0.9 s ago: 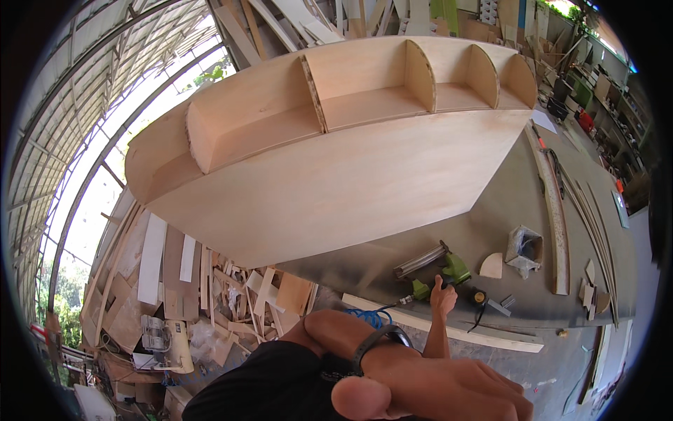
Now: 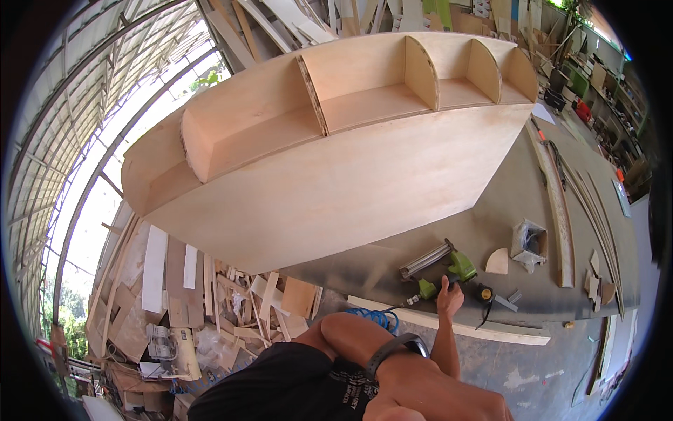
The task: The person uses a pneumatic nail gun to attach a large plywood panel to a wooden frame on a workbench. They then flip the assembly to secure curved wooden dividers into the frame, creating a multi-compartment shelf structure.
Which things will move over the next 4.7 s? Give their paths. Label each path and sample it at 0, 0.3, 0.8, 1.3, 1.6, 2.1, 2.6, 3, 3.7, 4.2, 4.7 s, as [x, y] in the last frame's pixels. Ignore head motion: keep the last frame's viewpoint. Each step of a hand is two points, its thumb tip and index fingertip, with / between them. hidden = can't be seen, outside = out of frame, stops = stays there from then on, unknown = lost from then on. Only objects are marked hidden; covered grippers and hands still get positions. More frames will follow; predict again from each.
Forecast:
left hand: [309, 415]/outside outside outside [271, 246]/[285, 235] [133, 192]/[136, 182] [187, 133]/[172, 112] stops

